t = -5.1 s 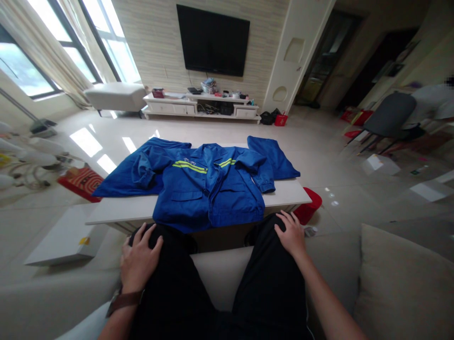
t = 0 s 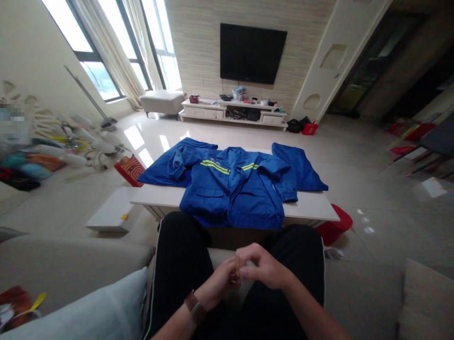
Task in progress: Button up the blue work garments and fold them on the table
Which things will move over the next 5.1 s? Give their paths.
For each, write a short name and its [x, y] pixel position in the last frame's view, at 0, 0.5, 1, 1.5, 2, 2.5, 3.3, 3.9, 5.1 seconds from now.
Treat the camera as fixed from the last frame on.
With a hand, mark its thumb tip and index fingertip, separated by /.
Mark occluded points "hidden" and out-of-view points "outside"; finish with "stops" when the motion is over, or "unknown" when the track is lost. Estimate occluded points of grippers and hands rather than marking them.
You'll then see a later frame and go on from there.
left hand: [240, 264]/[241, 264] [225, 230]/[222, 228] [228, 221]/[227, 220] [229, 225]/[223, 225] [232, 227]/[227, 227] [235, 228]/[231, 229] [237, 229]/[233, 229] [236, 227]/[233, 229] [234, 225]/[230, 230]
right hand: [235, 271]/[244, 280] [229, 224]/[231, 216] [252, 196]/[252, 194] [249, 211]/[249, 206] [236, 222]/[237, 222] [237, 225]/[237, 225] [237, 224]/[236, 226] [237, 224]/[238, 226] [235, 228]/[235, 230]

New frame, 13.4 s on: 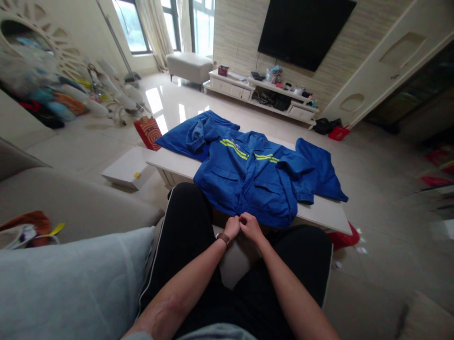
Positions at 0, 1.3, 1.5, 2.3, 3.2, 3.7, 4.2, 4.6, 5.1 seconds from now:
left hand: [240, 217]/[239, 221] [244, 196]/[245, 192] [245, 192]/[245, 189] [245, 184]/[249, 185] [249, 186]/[249, 186] [248, 186]/[247, 184] [248, 186]/[248, 183] stops
right hand: [241, 221]/[240, 225] [254, 188]/[256, 191] [254, 188]/[254, 189] [253, 182]/[253, 179] [252, 183]/[252, 186] [252, 185]/[251, 187] [250, 188]/[252, 188] [251, 186]/[252, 187] [252, 183]/[251, 185]

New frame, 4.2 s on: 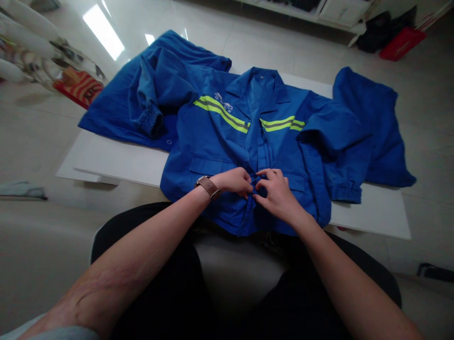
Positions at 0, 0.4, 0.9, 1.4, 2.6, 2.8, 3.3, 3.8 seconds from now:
left hand: [251, 192]/[251, 189] [251, 193]/[251, 189] [256, 191]/[253, 196] [256, 185]/[254, 188] [256, 182]/[252, 184] stops
right hand: [255, 194]/[257, 194] [256, 193]/[257, 196] [257, 190]/[256, 193] [260, 187]/[256, 186] [260, 184]/[260, 184] stops

